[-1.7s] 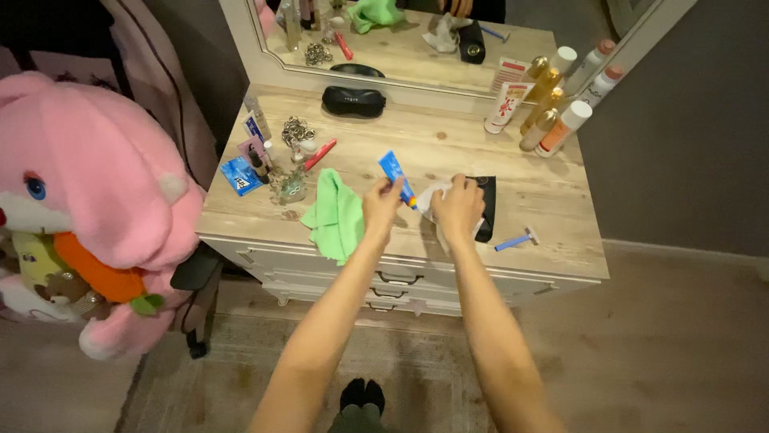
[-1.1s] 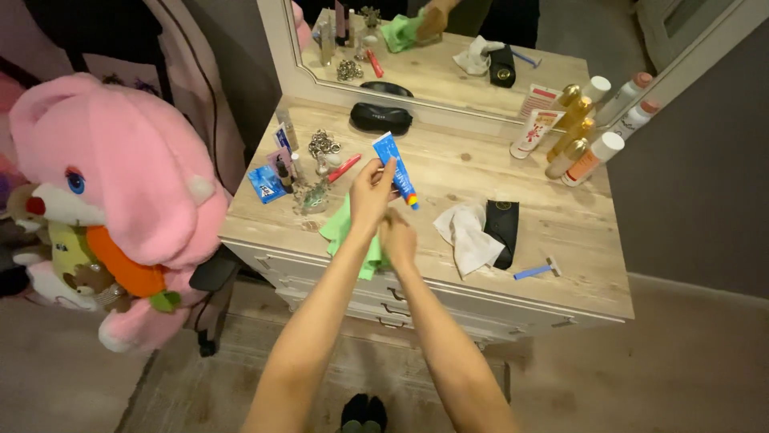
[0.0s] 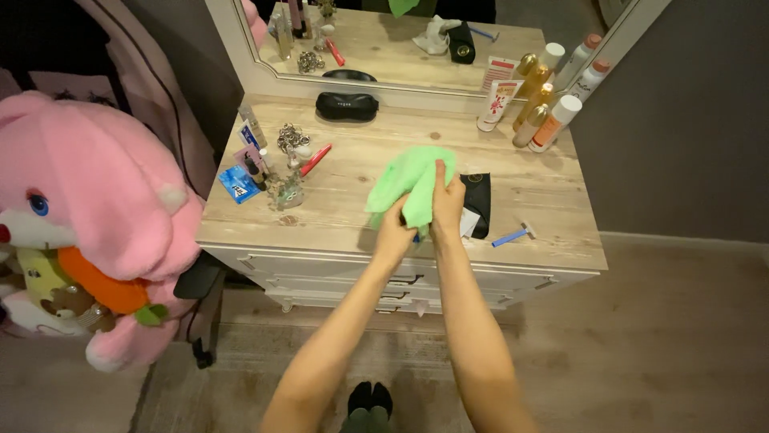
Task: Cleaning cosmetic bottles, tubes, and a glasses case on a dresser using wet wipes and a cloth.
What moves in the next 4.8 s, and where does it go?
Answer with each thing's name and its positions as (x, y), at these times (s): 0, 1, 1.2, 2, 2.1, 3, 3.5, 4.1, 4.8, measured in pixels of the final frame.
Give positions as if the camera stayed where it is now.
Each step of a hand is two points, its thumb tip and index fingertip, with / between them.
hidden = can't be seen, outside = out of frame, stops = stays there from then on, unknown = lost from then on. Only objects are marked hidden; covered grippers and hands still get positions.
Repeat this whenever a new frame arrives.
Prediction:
blue cosmetic tube with yellow cap: (419, 223) (454, 163) (449, 158) (412, 188) (409, 188) (429, 199) (348, 162) (331, 145) (320, 150)
green microfiber cloth: (412, 183) (436, 192) (417, 194) (416, 233) (412, 233) (438, 207) (434, 213) (439, 199) (434, 199)
left hand: (420, 223)/(417, 194) (437, 225)/(434, 219) (428, 212)/(427, 205) (404, 173)/(402, 171) (399, 172)/(399, 170) (414, 196)/(410, 190) (340, 161)/(335, 155) (332, 146)/(333, 143) (324, 145)/(314, 131)
right hand: (436, 163)/(426, 172) (462, 159)/(454, 181) (437, 176)/(432, 175) (426, 183)/(416, 211) (424, 189)/(412, 212) (461, 187)/(454, 182) (468, 185)/(453, 180) (481, 173)/(464, 169) (475, 174)/(457, 169)

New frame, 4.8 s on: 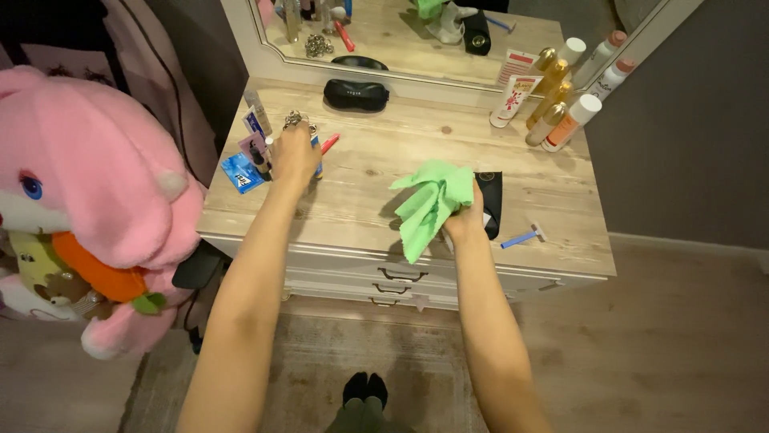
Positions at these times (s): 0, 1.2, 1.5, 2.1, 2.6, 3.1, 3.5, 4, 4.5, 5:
blue cosmetic tube with yellow cap: (317, 156) (353, 164) stops
green microfiber cloth: (433, 202) (599, 209) stops
white wet wipe: (485, 220) (458, 224) (455, 224) (534, 212) (512, 217) (485, 215) (444, 213) (439, 214) (461, 192) (435, 216)
black glasses case with gold logo: (491, 203) (491, 203) (491, 203) (477, 217) (451, 211) (433, 205) (442, 185) (450, 184) (448, 209) (423, 182)
left hand: (315, 145)/(305, 130) (428, 200)/(425, 193) (443, 188)/(440, 183) (480, 211)/(436, 205) (448, 205)/(437, 193) (411, 189)/(420, 185) (421, 183)/(425, 175) (431, 188)/(434, 173) (437, 194)/(440, 182) (404, 174)/(409, 169)
right hand: (470, 173)/(452, 168) (547, 210)/(581, 199) (439, 220)/(464, 199) (544, 205)/(534, 192) (511, 220)/(504, 206) (469, 197)/(455, 190) (428, 207)/(433, 196) (448, 195)/(441, 193) (465, 177)/(448, 178) (424, 207)/(434, 183)

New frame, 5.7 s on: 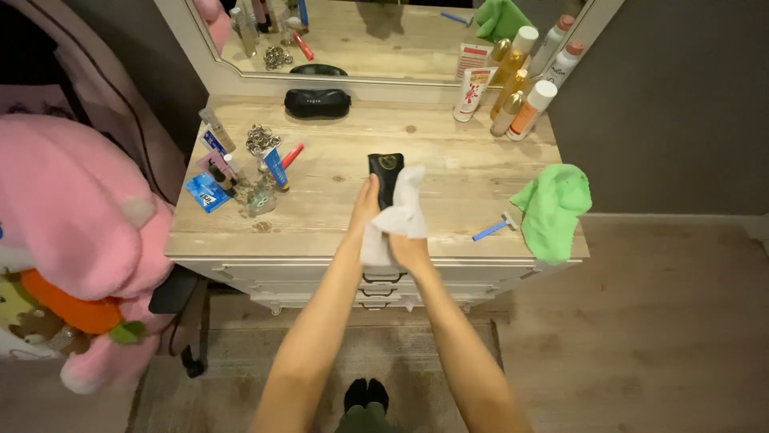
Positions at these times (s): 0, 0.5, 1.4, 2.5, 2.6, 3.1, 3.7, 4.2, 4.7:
white wet wipe: (399, 218) (434, 213) (400, 168) (399, 181) (400, 184) (414, 227) (416, 199) (403, 201) (409, 167)
black glasses case with gold logo: (386, 184) (385, 202) (382, 202) (374, 181) (372, 181) (405, 179) (384, 193) (388, 198) (392, 202)
left hand: (374, 175)/(383, 175) (364, 179)/(379, 176) (374, 185)/(393, 177) (368, 178)/(376, 173) (366, 176)/(373, 169) (374, 171)/(379, 172) (361, 168)/(382, 170) (371, 171)/(393, 178) (377, 173)/(404, 175)
right hand: (390, 212)/(403, 180) (448, 197)/(449, 198) (379, 202)/(390, 167) (377, 217)/(385, 188) (383, 222)/(387, 192) (427, 194)/(427, 189) (412, 226)/(412, 204) (393, 227)/(410, 191) (388, 196)/(407, 158)

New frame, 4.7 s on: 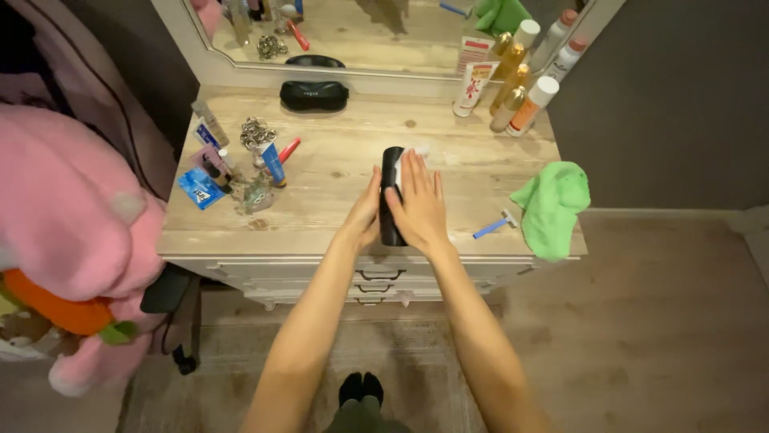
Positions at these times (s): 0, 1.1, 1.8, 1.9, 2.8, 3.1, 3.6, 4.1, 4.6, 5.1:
white wet wipe: (410, 162) (395, 165) (391, 162) (389, 155) (389, 152) (375, 210) (383, 171) (398, 161) (368, 203) (366, 213)
black glasses case with gold logo: (390, 197) (387, 210) (382, 206) (387, 215) (391, 216) (374, 184) (381, 199) (389, 208) (378, 180) (390, 181)
left hand: (377, 168)/(404, 170) (383, 180)/(404, 179) (371, 177)/(401, 176) (375, 178)/(394, 173) (377, 179)/(393, 181) (359, 169)/(363, 179) (371, 177)/(375, 184) (369, 180)/(388, 183) (358, 186)/(382, 190) (375, 172)/(383, 196)
right hand: (387, 192)/(408, 153) (386, 179)/(409, 149) (378, 190)/(399, 156) (385, 170)/(403, 140) (389, 164)/(405, 141) (376, 222)/(393, 194) (386, 180)/(402, 157) (405, 168)/(412, 153) (386, 238)/(367, 216) (387, 243)/(369, 224)

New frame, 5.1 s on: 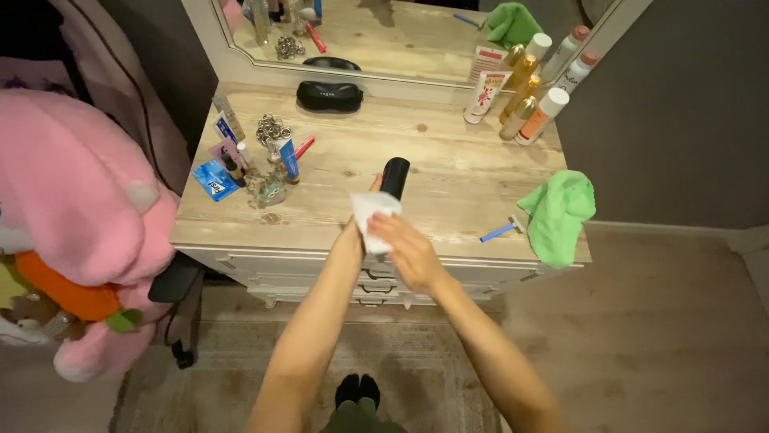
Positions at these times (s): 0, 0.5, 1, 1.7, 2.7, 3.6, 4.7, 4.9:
green microfiber cloth: (559, 215) (559, 215) (559, 215) (563, 215) (401, 202) (409, 191) (397, 195) (405, 190)
white wet wipe: (375, 218) (392, 211) (447, 164) (455, 196) stops
black glasses case with gold logo: (393, 184) (403, 179) (403, 211) (401, 211) (390, 225) (393, 161) stops
left hand: (378, 175)/(385, 199) (387, 182)/(404, 194) (398, 181)/(410, 206) (391, 182)/(406, 187) (391, 184)/(404, 188) (391, 177)/(397, 177) (374, 174)/(403, 177) (382, 187)/(400, 182)
right hand: (392, 247)/(373, 227) (403, 241)/(385, 217) (447, 170)/(448, 148) (563, 218)/(572, 212) (402, 194)/(419, 171) (394, 208)/(406, 174) (383, 211)/(395, 174) (385, 201)/(393, 165)

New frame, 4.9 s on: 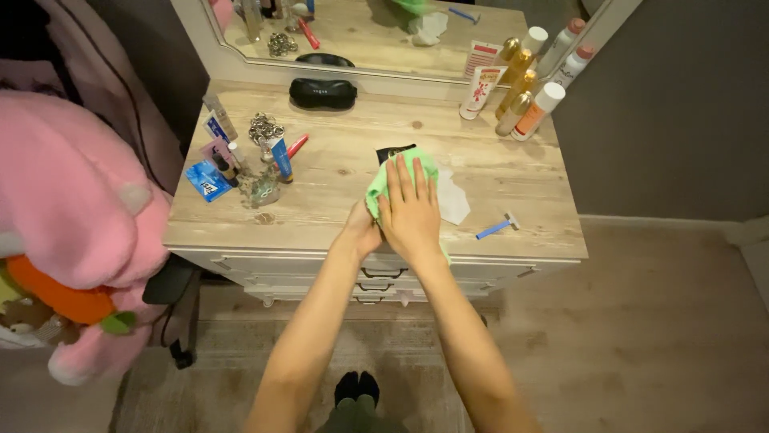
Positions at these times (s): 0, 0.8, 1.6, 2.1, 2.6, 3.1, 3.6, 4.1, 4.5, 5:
green microfiber cloth: (398, 186) (389, 204) (399, 222) (386, 196) (372, 221) (392, 187) (386, 193) (390, 206) (386, 180) (383, 189)
black glasses case with gold logo: (393, 154) (380, 163) (378, 173) (372, 170) (366, 167) (374, 217) (381, 155) (375, 153) (385, 228) (373, 147)
left hand: (379, 184)/(397, 179) (360, 157)/(376, 152) (355, 163)/(372, 165) (366, 186)/(393, 188) (343, 158)/(373, 163) (365, 177)/(392, 170) (372, 179)/(383, 175) (371, 182)/(389, 180) (380, 182)/(399, 181) (366, 171)/(388, 162)
right hand: (381, 197)/(390, 161) (391, 215)/(400, 183) (383, 247)/(388, 211) (370, 178)/(387, 144) (364, 231)/(375, 197) (390, 164)/(410, 137) (393, 205)/(406, 176) (374, 210)/(381, 174) (386, 160)/(399, 134) (363, 219)/(374, 182)

